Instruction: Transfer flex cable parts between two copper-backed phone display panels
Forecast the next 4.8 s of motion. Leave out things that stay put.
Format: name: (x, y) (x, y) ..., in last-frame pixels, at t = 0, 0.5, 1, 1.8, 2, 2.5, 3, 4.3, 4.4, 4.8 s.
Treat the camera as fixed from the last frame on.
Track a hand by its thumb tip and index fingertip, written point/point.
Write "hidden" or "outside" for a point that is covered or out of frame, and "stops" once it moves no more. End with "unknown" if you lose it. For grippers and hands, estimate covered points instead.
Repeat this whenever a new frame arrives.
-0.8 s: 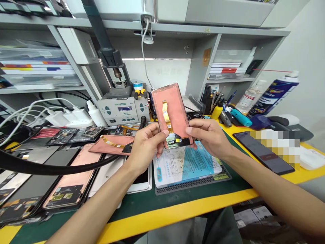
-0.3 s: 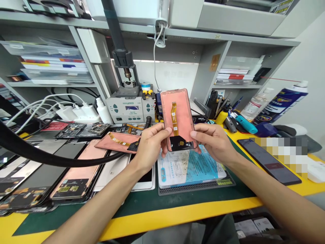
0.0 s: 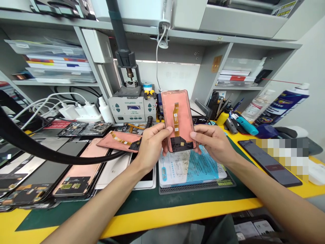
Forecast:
copper-backed phone display panel with gold flex cable: (179, 121) (177, 122) (168, 132) (158, 128) (157, 128) (159, 129) (161, 130) (152, 121) (150, 120) (149, 119)
small metal razor blade: hidden hidden hidden hidden hidden hidden hidden hidden (199, 132) (184, 147)
left hand: (173, 129)/(169, 140) (172, 127)/(171, 139) (179, 131)/(182, 127) (164, 125)/(169, 122) (161, 121)/(168, 122) (162, 122)/(169, 124) (164, 124)/(171, 124) (156, 114)/(169, 117) (156, 113)/(168, 116) (158, 116)/(167, 118)
right hand: (190, 134)/(193, 142) (189, 135)/(190, 142) (182, 143)/(184, 150) (210, 110)/(213, 115) (207, 121)/(208, 121) (206, 134)/(204, 130) (207, 136)/(207, 132) (207, 123)/(204, 116) (205, 130)/(197, 124) (185, 150)/(186, 147)

